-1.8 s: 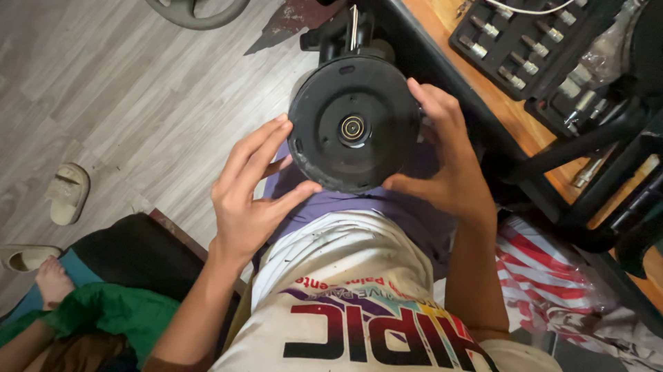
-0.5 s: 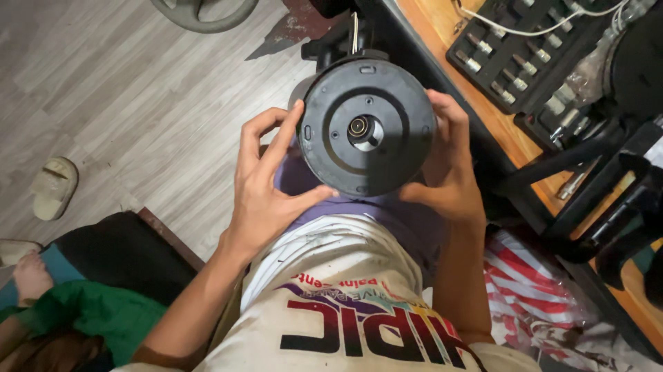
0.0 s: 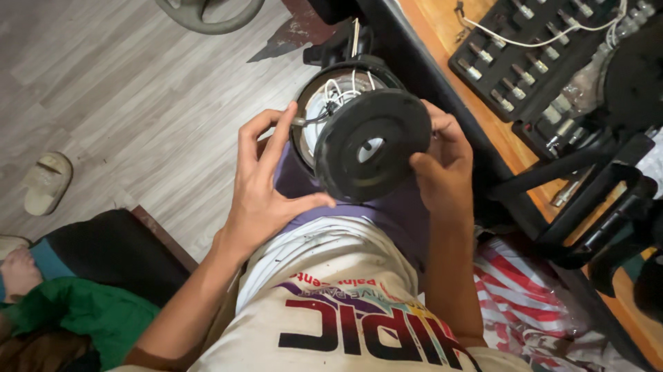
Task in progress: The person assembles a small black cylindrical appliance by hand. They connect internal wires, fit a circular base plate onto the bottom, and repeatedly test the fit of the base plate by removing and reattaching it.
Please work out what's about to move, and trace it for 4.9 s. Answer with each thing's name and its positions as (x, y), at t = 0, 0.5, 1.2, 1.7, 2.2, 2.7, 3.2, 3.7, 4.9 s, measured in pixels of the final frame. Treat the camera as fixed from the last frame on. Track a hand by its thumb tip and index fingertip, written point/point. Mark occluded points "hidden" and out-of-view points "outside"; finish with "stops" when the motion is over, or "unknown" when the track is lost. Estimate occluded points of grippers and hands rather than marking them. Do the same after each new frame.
round black base plate: (373, 146) (436, 156) (408, 106) (466, 128) (463, 116) (378, 136) (402, 159) (376, 175) (346, 140)
black electric kettle body: (342, 112) (345, 128) (332, 126) (348, 126) (356, 133) (357, 129) (340, 129) (355, 125) (346, 131)
left hand: (338, 208)/(293, 106) (313, 162)/(285, 110) (305, 154)/(284, 105) (308, 155)/(288, 106) (315, 162)/(294, 116) (312, 161)/(311, 131) (308, 159)/(305, 122) (311, 164)/(304, 132) (291, 167)/(286, 120)
right hand: (411, 158)/(424, 129) (458, 126)/(444, 129) (430, 165)/(472, 128) (464, 179)/(505, 126) (472, 166)/(509, 121) (406, 188)/(452, 126) (414, 211)/(467, 150) (430, 190)/(434, 179) (374, 201)/(415, 131)

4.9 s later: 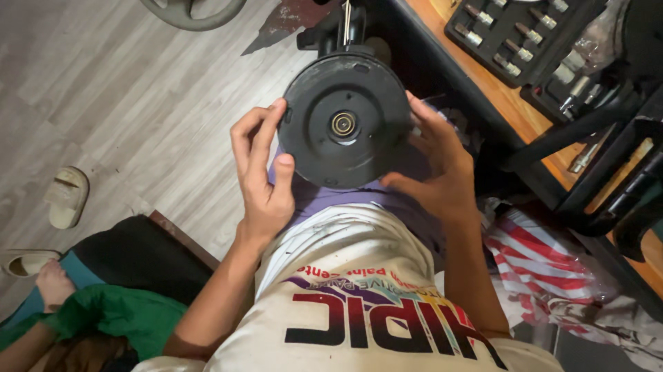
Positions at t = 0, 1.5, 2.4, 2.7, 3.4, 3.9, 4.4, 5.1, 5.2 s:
round black base plate: (345, 122) (357, 120) (354, 107) (343, 122) (327, 133) (332, 129) (364, 123) (356, 125) (355, 124)
black electric kettle body: (344, 112) (354, 110) (351, 101) (340, 112) (328, 123) (332, 120) (359, 112) (354, 116) (353, 115)
left hand: (289, 156)/(279, 107) (341, 189)/(296, 113) (346, 177)/(302, 108) (344, 188)/(310, 141) (335, 176)/(300, 149) (338, 180)/(307, 161) (358, 212)/(326, 122) (340, 198)/(307, 83) (342, 198)/(303, 81)
right hand: (381, 184)/(419, 104) (392, 175)/(422, 111) (392, 164)/(424, 97) (371, 188)/(428, 103) (338, 197)/(407, 109) (350, 192)/(375, 134) (373, 184)/(393, 139) (376, 178)/(381, 144) (375, 177)/(381, 143)

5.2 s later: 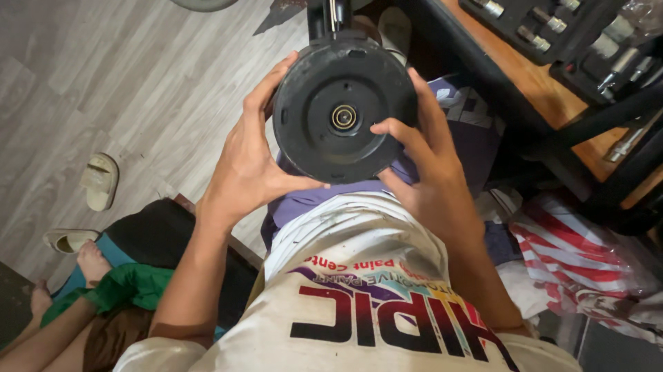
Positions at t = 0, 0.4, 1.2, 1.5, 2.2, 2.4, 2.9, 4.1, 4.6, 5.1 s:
round black base plate: (345, 112) (340, 106) (338, 104) (327, 106) (319, 106) (320, 100) (328, 110) (318, 139) (321, 129) (319, 124)
black electric kettle body: (343, 102) (337, 99) (335, 97) (325, 99) (317, 99) (318, 95) (324, 102) (315, 122) (318, 116) (317, 113)
left hand: (335, 191)/(285, 68) (339, 187)/(274, 68) (340, 183)/(266, 75) (330, 190)/(252, 80) (325, 191)/(246, 82) (327, 188)/(239, 80) (326, 192)/(289, 130) (316, 209)/(276, 155) (284, 138)/(245, 93) (263, 121)/(257, 76)
right hand: (371, 168)/(373, 132) (376, 164)/(368, 130) (377, 162)/(364, 130) (370, 170)/(370, 116) (361, 173)/(373, 104) (354, 173)/(368, 104) (365, 173)/(363, 131) (358, 197)/(353, 162) (354, 179)/(359, 137) (363, 144)/(379, 84)

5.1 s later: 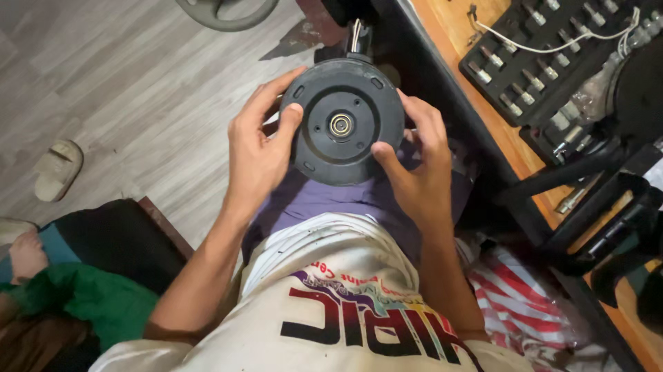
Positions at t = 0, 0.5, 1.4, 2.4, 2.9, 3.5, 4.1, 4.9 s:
round black base plate: (342, 122) (363, 141) (339, 107) (328, 135) (319, 116) (321, 111) (329, 112) (314, 95)
black electric kettle body: (343, 112) (365, 125) (340, 104) (336, 118) (328, 100) (330, 96) (337, 97) (360, 116)
left hand: (296, 108)/(300, 70) (317, 118)/(326, 86) (307, 94)/(287, 74) (291, 94)/(278, 88) (295, 65)/(295, 60) (305, 56)/(300, 49) (304, 62)/(307, 56) (252, 89)/(253, 79)
right hand: (373, 148)/(398, 99) (406, 16)/(373, 65) (400, 57)/(380, 48) (369, 38)/(370, 59) (366, 22)/(371, 42) (374, 22)/(388, 42) (378, 16)/(388, 32) (405, 20)/(402, 45)

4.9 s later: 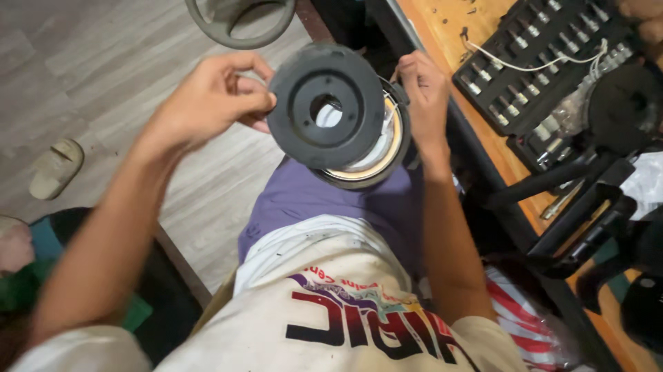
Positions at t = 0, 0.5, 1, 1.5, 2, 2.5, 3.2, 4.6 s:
round black base plate: (325, 107) (279, 101) (289, 122) (326, 144) (378, 141) (385, 151) (380, 154) (379, 154)
black electric kettle body: (360, 134) (371, 144) (378, 158) (380, 159) (375, 150) (392, 144) (383, 147) (381, 151)
left hand: (271, 97)/(272, 89) (225, 79)/(231, 63) (242, 98)/(241, 82) (283, 114)/(286, 102) (393, 81)/(389, 84) (411, 98)/(403, 97) (360, 115)/(390, 118) (354, 128)/(375, 108)
right hand: (406, 55)/(400, 77) (422, 73)/(406, 96) (421, 89)/(406, 108) (411, 85)/(398, 105) (404, 90)/(404, 99) (461, 115)/(438, 118) (431, 150)/(421, 156) (423, 156)/(431, 158)

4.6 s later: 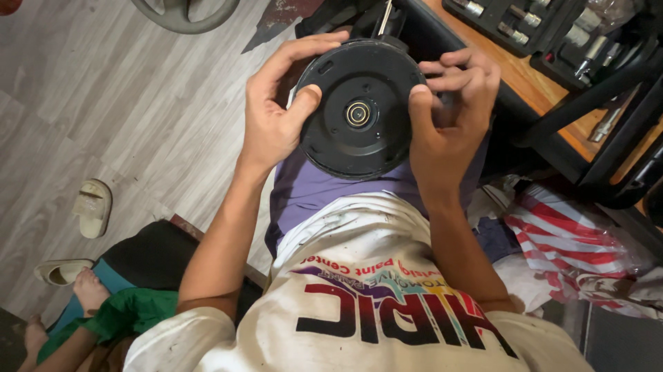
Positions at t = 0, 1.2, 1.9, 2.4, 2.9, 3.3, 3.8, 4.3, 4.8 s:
round black base plate: (359, 110) (358, 102) (344, 104) (353, 112) (357, 118) (355, 119) (362, 110) (362, 101) (360, 111)
black electric kettle body: (360, 104) (359, 99) (347, 101) (355, 107) (359, 111) (357, 113) (363, 105) (363, 97) (362, 105)
left hand: (314, 90)/(330, 54) (317, 79)/(327, 41) (308, 72)/(324, 38) (316, 82)/(331, 46) (323, 83)/(337, 43) (321, 76)/(336, 41) (351, 54)/(359, 32) (356, 30)/(363, 25) (352, 46)/(360, 37)
right hand: (420, 88)/(430, 89) (417, 80)/(435, 79) (405, 94)/(421, 104) (412, 100)/(424, 109) (415, 107)/(428, 117) (418, 110)/(429, 120) (421, 79)/(429, 84) (417, 57)/(426, 66) (412, 67)/(424, 76)

